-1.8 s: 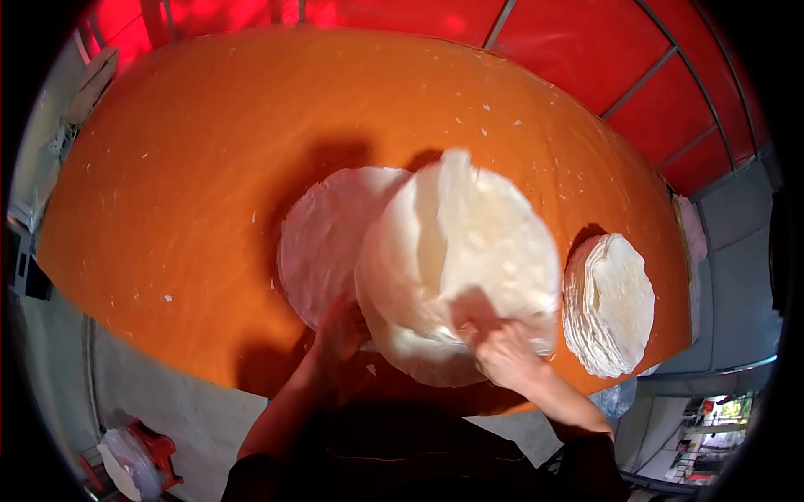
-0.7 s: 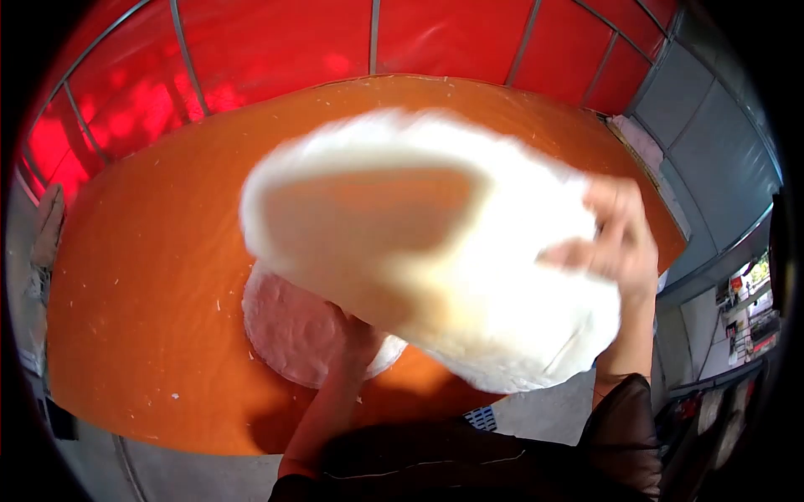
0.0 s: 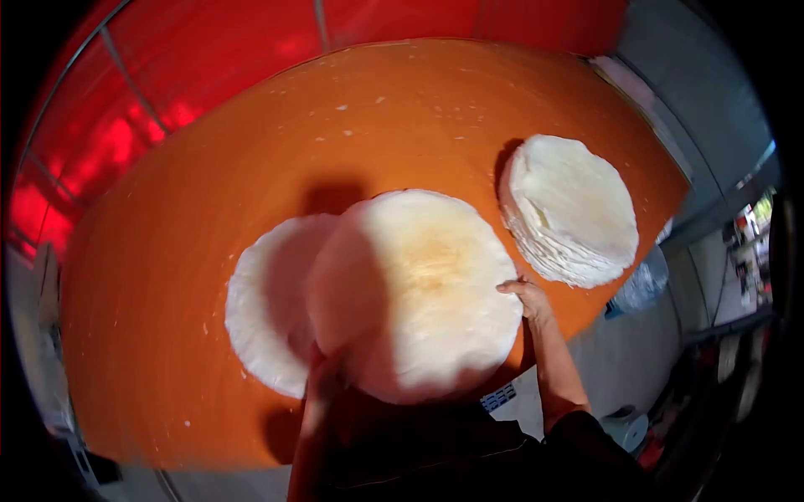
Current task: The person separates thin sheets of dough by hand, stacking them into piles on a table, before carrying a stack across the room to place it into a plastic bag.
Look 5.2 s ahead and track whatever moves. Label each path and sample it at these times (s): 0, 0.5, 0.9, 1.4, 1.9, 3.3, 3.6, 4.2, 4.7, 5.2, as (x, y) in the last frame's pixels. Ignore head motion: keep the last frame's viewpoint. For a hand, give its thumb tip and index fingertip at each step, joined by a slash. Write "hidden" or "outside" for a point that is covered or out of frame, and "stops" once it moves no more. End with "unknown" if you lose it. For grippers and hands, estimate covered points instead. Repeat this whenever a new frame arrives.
small pile of dough sheets with a browned center: (415, 295) (440, 286) (617, 157) (589, 206) (570, 192) stops
thin pile of white dough sheets: (274, 301) (274, 301) (274, 301) (274, 301) (274, 301) (317, 320) (325, 329) (330, 334) (323, 348) (322, 347)
single thin dough sheet: hidden hidden hidden hidden hidden (270, 167) (202, 84) (312, 345) hidden hidden
left hand: (341, 347)/(335, 331) (349, 324)/(324, 289) (568, 156)/(545, 139) (557, 198)/(531, 202) (521, 204)/(491, 206) (317, 404)/(321, 398) (335, 404)/(338, 397) (295, 423)/(299, 407) (284, 423)/(284, 416) (267, 411)/(250, 407)
right hand: (500, 289)/(494, 264) (529, 266)/(529, 230) (673, 152)/(664, 134) (632, 197)/(631, 192) (633, 214)/(622, 213) (261, 72)/(272, 70) (212, 25)/(200, 25) (376, 392)/(354, 386) (391, 389)/(367, 381) (397, 313)/(403, 301)

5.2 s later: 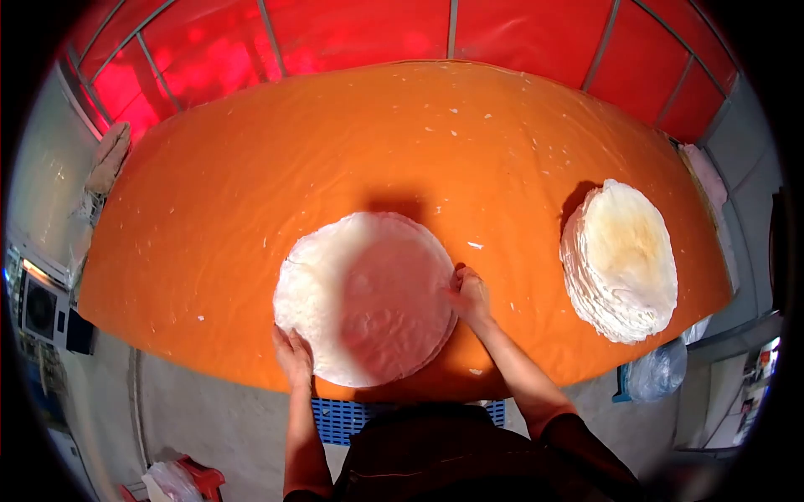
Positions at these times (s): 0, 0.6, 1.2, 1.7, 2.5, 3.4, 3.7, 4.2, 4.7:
thin pile of white dough sheets: (366, 299) (371, 298) (406, 249) (452, 280) (648, 265) hidden hidden hidden hidden
tall stack of dough sheets: (619, 261) (619, 261) (619, 261) (619, 261) hidden (621, 265) (624, 265) (616, 268) (638, 298)
left hand: (291, 330)/(276, 321) (321, 344)/(313, 332) (314, 325)/(324, 316) (395, 301)/(388, 301) (614, 259)/(609, 249) (588, 249)/(575, 251) (610, 253)/(595, 256) (609, 259)/(595, 257) (630, 309)/(617, 303)
right hand: (447, 288)/(456, 280) (450, 288)/(456, 276) (480, 245)/(475, 233) (515, 275)/(516, 279) (681, 270)/(680, 270) (673, 263)/(663, 263) (675, 247)/(664, 245) (667, 245)/(653, 248) (681, 275)/(666, 280)

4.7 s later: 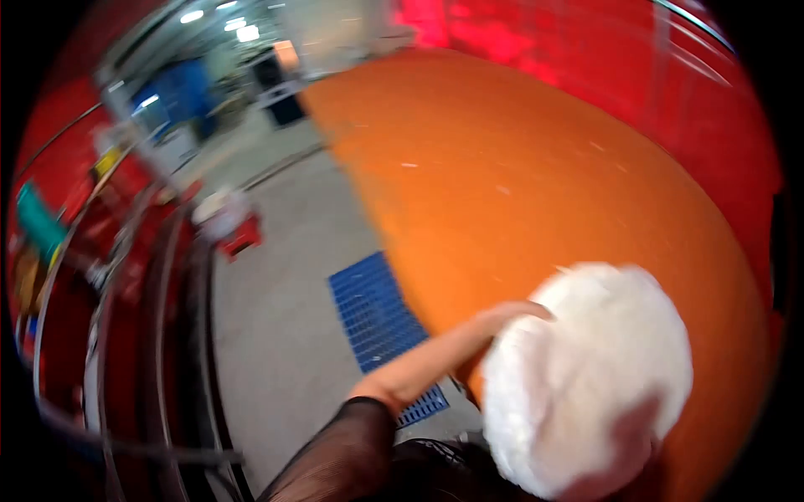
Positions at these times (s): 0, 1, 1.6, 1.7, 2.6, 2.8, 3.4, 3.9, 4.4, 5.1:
tall stack of dough sheets: (587, 380) outside hidden outside outside outside outside outside stops
left hand: (547, 313)/(551, 317) outside outside outside outside outside outside outside outside outside

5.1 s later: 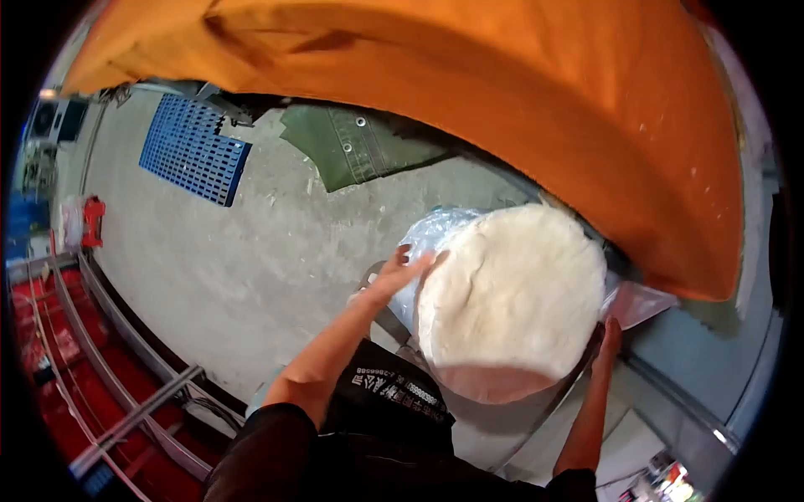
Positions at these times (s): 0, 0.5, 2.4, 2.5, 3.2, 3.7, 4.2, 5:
thick wrinkled dough sheet: hidden hidden (60, 225) (60, 225) (60, 225) (60, 227) (36, 235) (56, 230)
left hand: (427, 260)/(403, 253) (230, 422)/(235, 429) (66, 256)/(70, 258) (63, 253)/(67, 254) (61, 245)/(64, 245) (59, 239)/(62, 239) (34, 238)/(36, 239) (50, 212)/(54, 213)
right hand: (598, 326)/(606, 315) (445, 354)/(455, 314) (93, 150)/(98, 145) (88, 152)/(92, 147) (69, 166)/(71, 162) (62, 177)/(64, 174) (40, 209)/(43, 215) (56, 253)/(61, 255)

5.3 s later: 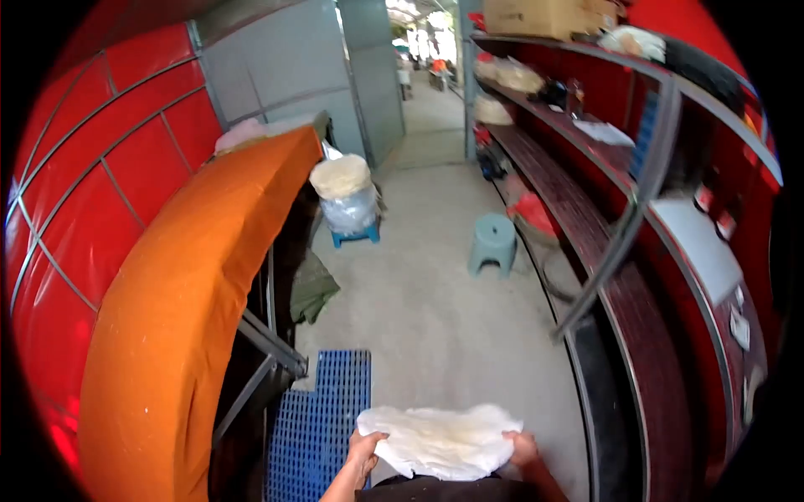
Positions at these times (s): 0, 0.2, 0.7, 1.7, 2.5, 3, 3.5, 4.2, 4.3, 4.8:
thick wrinkled dough sheet: (440, 441) (414, 343) (408, 216) (332, 138) (339, 179) stops
left hand: (385, 437)/(377, 422) (366, 342)/(353, 332) (374, 206)/(368, 207) (319, 149)/(317, 152) (323, 185)/(322, 191) (317, 179)/(313, 183) (320, 180)/(318, 185) (311, 168)/(307, 175) (307, 183)/(304, 192) (337, 201)/(339, 204)
right hand: (502, 436)/(498, 430) (472, 324)/(467, 325) (449, 208)/(449, 210) (349, 124)/(349, 127) (351, 157)/(358, 157) (355, 160)/(363, 163) (359, 162)/(363, 166) (362, 155)/(367, 161) (372, 163)/(378, 167) (375, 178)/(380, 179)

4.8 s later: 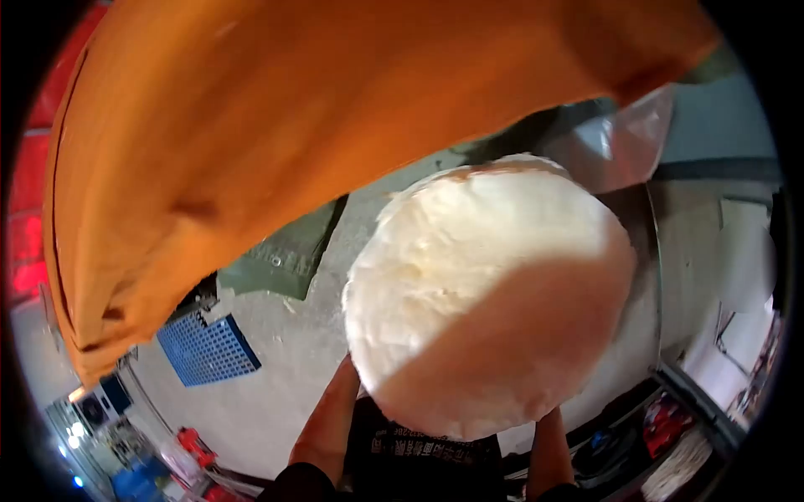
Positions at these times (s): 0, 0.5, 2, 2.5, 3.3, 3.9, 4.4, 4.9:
clear plastic bag: hidden (397, 285) (341, 237) (573, 216) (560, 196) (584, 218) (585, 213) (596, 216)
left hand: (381, 325)/(387, 320) (380, 359)/(394, 344) (343, 228)/(361, 227) (368, 222)/(374, 223) (416, 155)/(418, 138) (319, 337)/(340, 325) (380, 390)/(370, 372) (324, 310)/(315, 290)
right hand: (540, 359)/(554, 350) (532, 369)/(546, 355) (600, 267)/(596, 264) (592, 245)/(603, 232) (597, 203)/(608, 206) (604, 281)/(596, 285) (602, 316)/(616, 298) (617, 311)/(638, 283)

